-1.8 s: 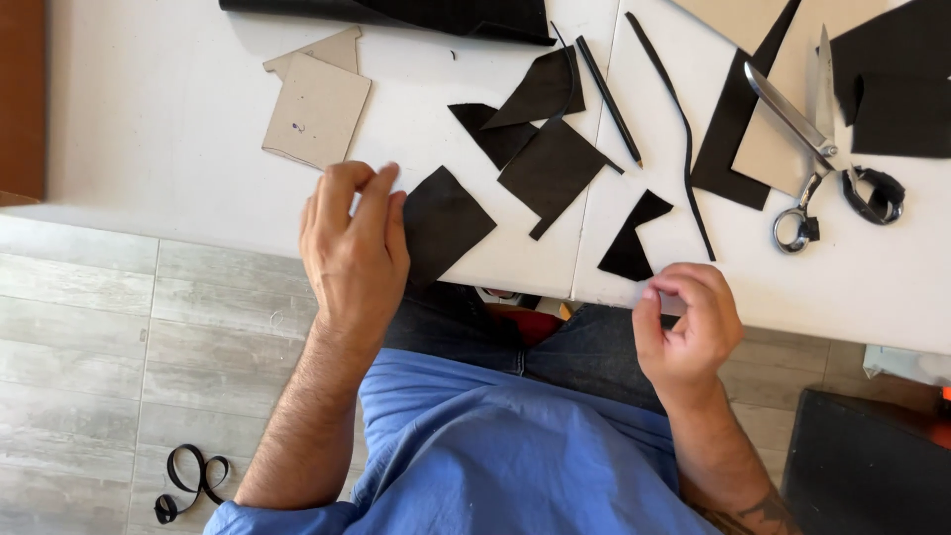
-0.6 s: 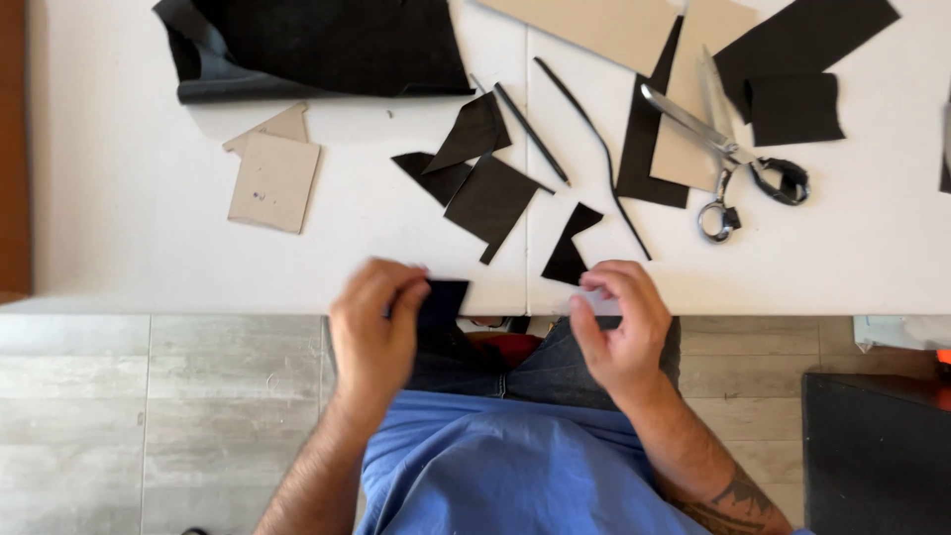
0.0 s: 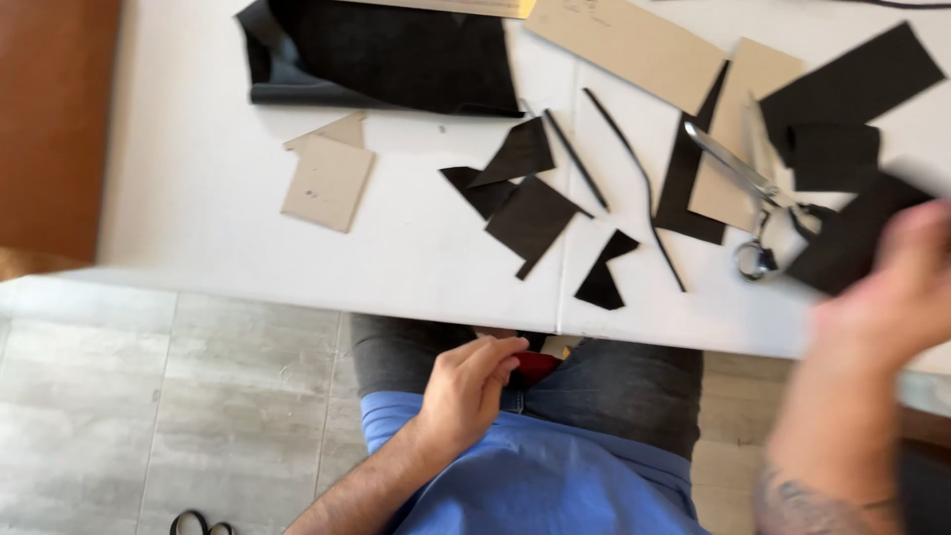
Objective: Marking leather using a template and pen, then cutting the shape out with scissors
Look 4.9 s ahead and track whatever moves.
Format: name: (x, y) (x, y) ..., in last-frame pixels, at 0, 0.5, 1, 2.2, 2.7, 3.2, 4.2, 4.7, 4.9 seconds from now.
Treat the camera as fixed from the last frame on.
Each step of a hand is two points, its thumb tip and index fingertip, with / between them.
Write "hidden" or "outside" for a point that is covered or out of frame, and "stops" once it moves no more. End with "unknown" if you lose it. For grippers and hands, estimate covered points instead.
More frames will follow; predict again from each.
small black leather rectangle: (859, 235) (883, 150) stops
square cardboard template: (328, 183) (328, 183) (318, 174) (313, 198) stops
trapezoid cardboard template with tabs: (340, 129) (340, 129) (340, 129) (405, 200) (393, 201) (398, 217) (492, 260) (547, 324) (587, 338)
squarish black leather scrap with thin tails: (532, 220) (532, 220) (532, 220) (524, 215) (551, 161) (483, 259) stops
left hand: (509, 355)/(523, 342) (416, 250)/(394, 218) (333, 198)/(270, 143) (415, 219)/(400, 192) (381, 219)/(390, 189) (389, 221)/(396, 212) (485, 277)/(484, 277) (530, 342)/(524, 342) (552, 356)/(557, 338)
right hand: (895, 210)/(883, 194) (871, 253)/(871, 256) (849, 247)/(854, 238) (526, 233)/(554, 174) (551, 191)/(546, 177) (541, 303)/(537, 307) (633, 285)/(630, 277) (639, 333)/(622, 304) (596, 348)/(600, 307)

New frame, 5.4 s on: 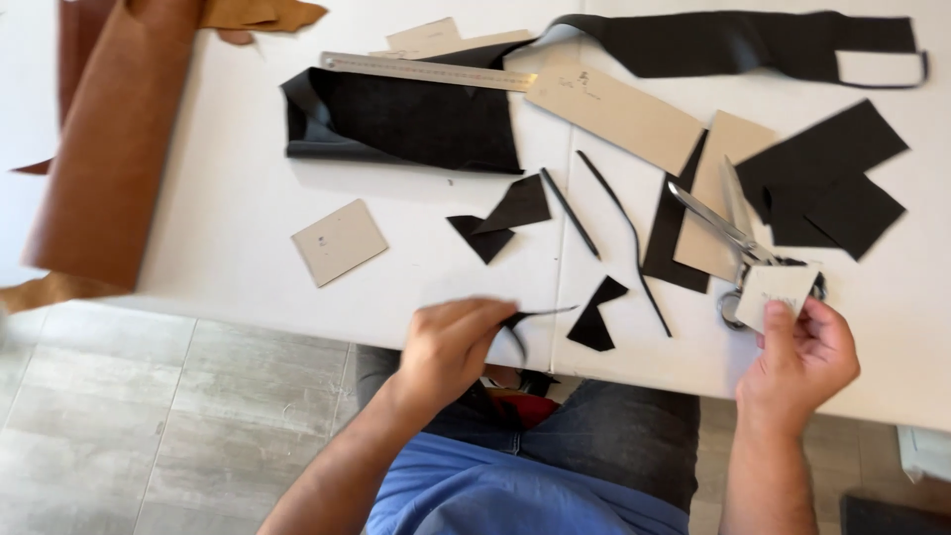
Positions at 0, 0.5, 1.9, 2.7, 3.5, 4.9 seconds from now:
square cardboard template: (339, 242) (339, 242) (379, 234) (240, 273) stops
trapezoid cardboard template with tabs: (776, 296) (758, 297) (752, 308) (753, 309) (734, 309) (686, 297)
squarish black leather scrap with thin tails: (513, 321) (515, 259) (271, 236) stops
pair of pointed black leather scraps: (501, 217) (514, 226) (234, 198) stops
large black leather sheet: (404, 122) (404, 122) (404, 122) (404, 122) (404, 122) (422, 228)
small rectangular cardboard template: (423, 37) (423, 37) (423, 37) (423, 37) (451, 35) (466, 345)
narrow cardboard strip: (487, 42) (487, 42) (487, 42) (487, 42) (501, 60) (474, 98)
left hand: (497, 312)/(514, 303) (507, 274)/(523, 227) (382, 257)/(374, 199) (394, 69)/(414, 47) (446, 66)/(447, 63) (430, 327)/(450, 328)
right hand: (775, 302)/(794, 302) (762, 306)/(782, 301) (758, 315)/(775, 312) (761, 317)/(774, 312) (742, 316)/(756, 312) (691, 302)/(713, 286)

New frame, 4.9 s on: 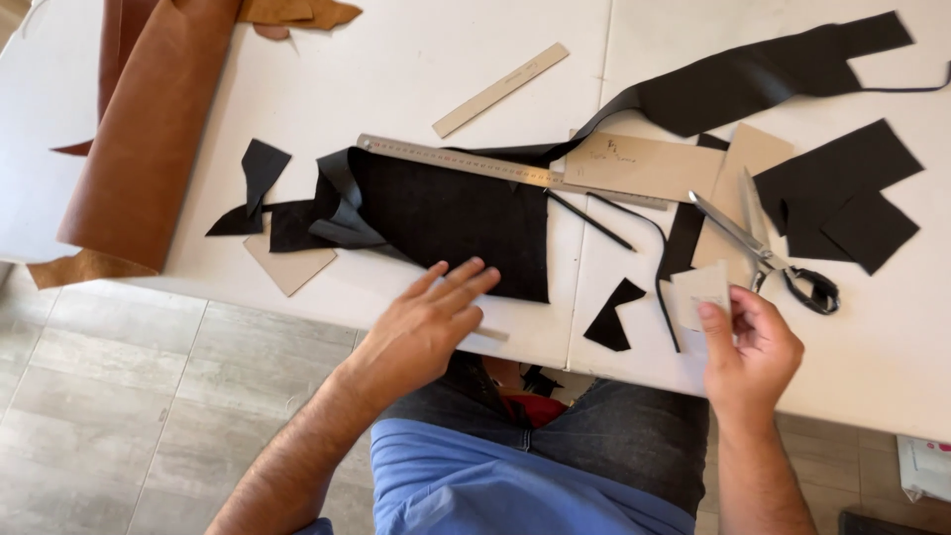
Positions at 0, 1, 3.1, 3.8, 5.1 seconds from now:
trapezoid cardboard template with tabs: (698, 299) (529, 268) (552, 265) (519, 260) (506, 246)
large black leather sheet: (443, 223) (451, 220) (451, 220) (448, 210) (426, 198)
small rectangular cardboard template: (483, 337) (414, 107) (435, 122) stops
left hand: (449, 319)/(468, 320) (400, 122)/(403, 88) unknown
right hand: (704, 303)/(725, 289) (533, 275)/(542, 241) (562, 263)/(567, 243) (526, 253)/(520, 233) (518, 233)/(506, 221)

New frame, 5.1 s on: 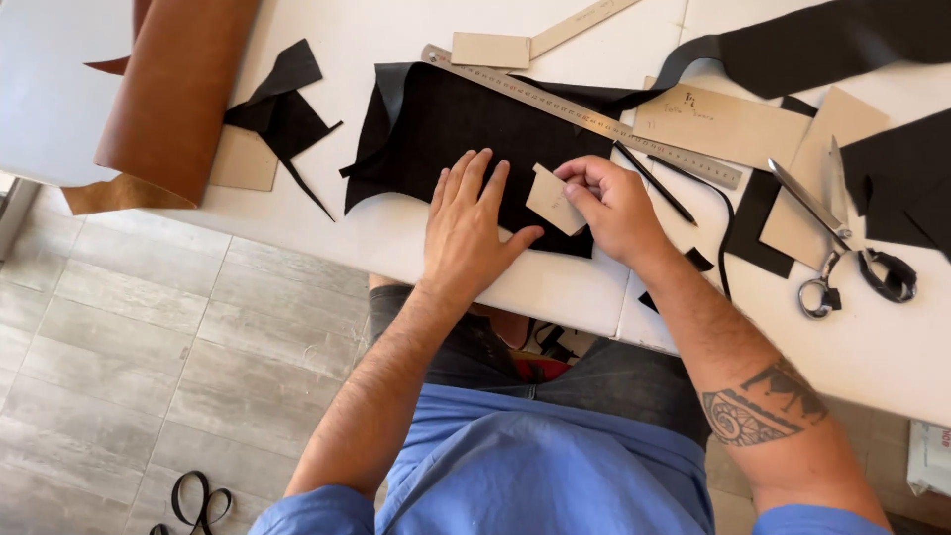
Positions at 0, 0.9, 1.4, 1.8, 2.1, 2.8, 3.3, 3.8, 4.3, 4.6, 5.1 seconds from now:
trapezoid cardboard template with tabs: (556, 201) (539, 206) (547, 207) (551, 204) (522, 203) (504, 201) stops
large black leather sheet: (475, 141) (475, 143) (473, 143) (471, 141) (465, 131) (454, 137) stops
black pen: (654, 181) (654, 181) (637, 166) (667, 173) (609, 238) (552, 239) (565, 233) (564, 231) (563, 228) (570, 220) (637, 183)
left hand: (540, 226)/(500, 165) (535, 257)/(517, 190) (536, 246)/(531, 217) (554, 241)/(535, 223) (519, 234)/(502, 212) (496, 228)/(469, 206) (501, 230)/(477, 216) (500, 231)/(468, 206) (496, 231)/(477, 206) (501, 227)/(511, 220) (554, 258)/(534, 213)
right hand: (571, 187)/(559, 173) (549, 183)/(546, 185) (659, 186)/(668, 167) (679, 189)/(672, 174) (609, 239)/(611, 230) (550, 238)/(562, 231) (554, 209)/(573, 221) (553, 211)/(575, 222) (554, 209)/(576, 219) (555, 203)/(581, 211) (598, 189)/(587, 195)

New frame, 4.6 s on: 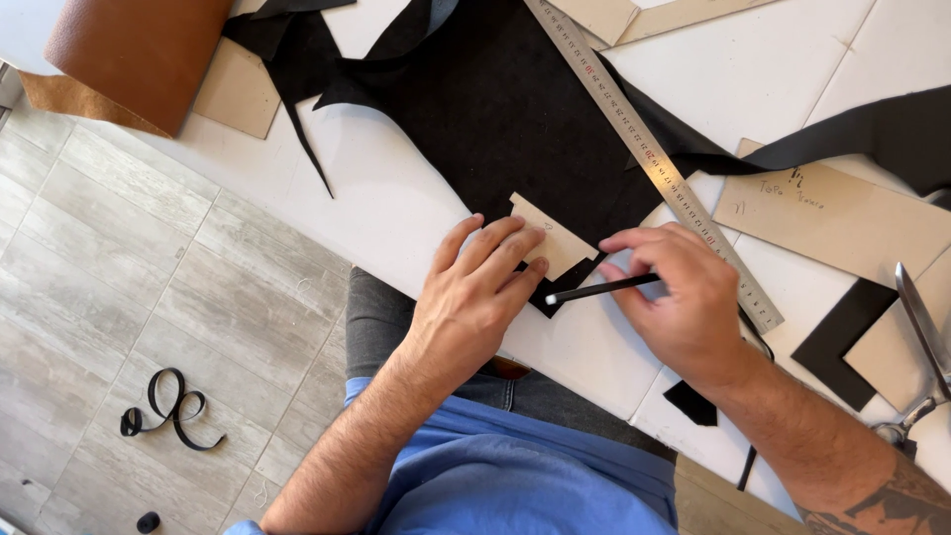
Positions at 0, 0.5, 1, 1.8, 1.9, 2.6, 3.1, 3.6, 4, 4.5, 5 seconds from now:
trapezoid cardboard template with tabs: (553, 238) (550, 238) (550, 236) (546, 237) (544, 238) (539, 237) (534, 235) (532, 233) (532, 236) (543, 243) (545, 241)
black pen: (617, 284) (723, 275) (686, 293) (659, 279) (633, 263) (602, 240) (592, 239) (577, 224) (577, 225) (669, 285) (672, 286)
left hand: (529, 269)/(543, 262) (583, 322)/(574, 261) (573, 314)/(571, 262) (571, 315)/(567, 263) stops
right hand: (604, 255)/(634, 278) (669, 271)/(648, 260) (639, 265)/(634, 274) (608, 254)/(606, 255) (588, 243)/(587, 241) (561, 223)/(559, 221) (550, 217)/(548, 217) (535, 208)/(533, 204) (539, 209)/(535, 205) (617, 267)/(618, 263) (619, 270)/(621, 266)

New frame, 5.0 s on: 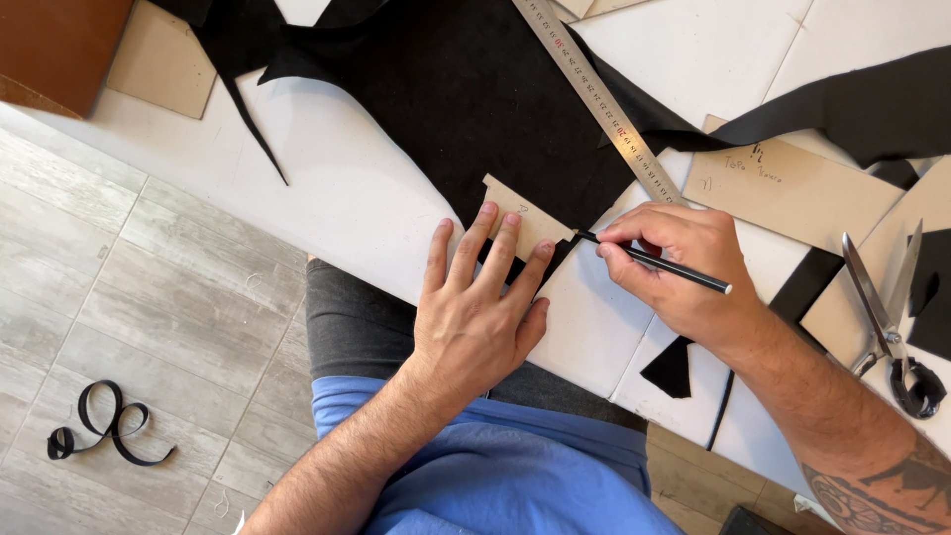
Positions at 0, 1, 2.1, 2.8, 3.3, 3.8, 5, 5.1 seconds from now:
trapezoid cardboard template with tabs: (525, 220) (512, 216) (506, 206) stops
black pen: (654, 262) (565, 199) (565, 159) (564, 161) (564, 161) (566, 157) (560, 159) (559, 167)
left hand: (547, 295)/(547, 247) (537, 291)/(540, 241) (528, 281)/(536, 233) stops
right hand: (600, 247)/(602, 243) (514, 181)/(514, 180) (509, 156)/(511, 163) (503, 156)/(504, 163) (502, 154)/(504, 160) (505, 152)/(506, 158) (498, 156)/(501, 163) (498, 161)/(500, 168)

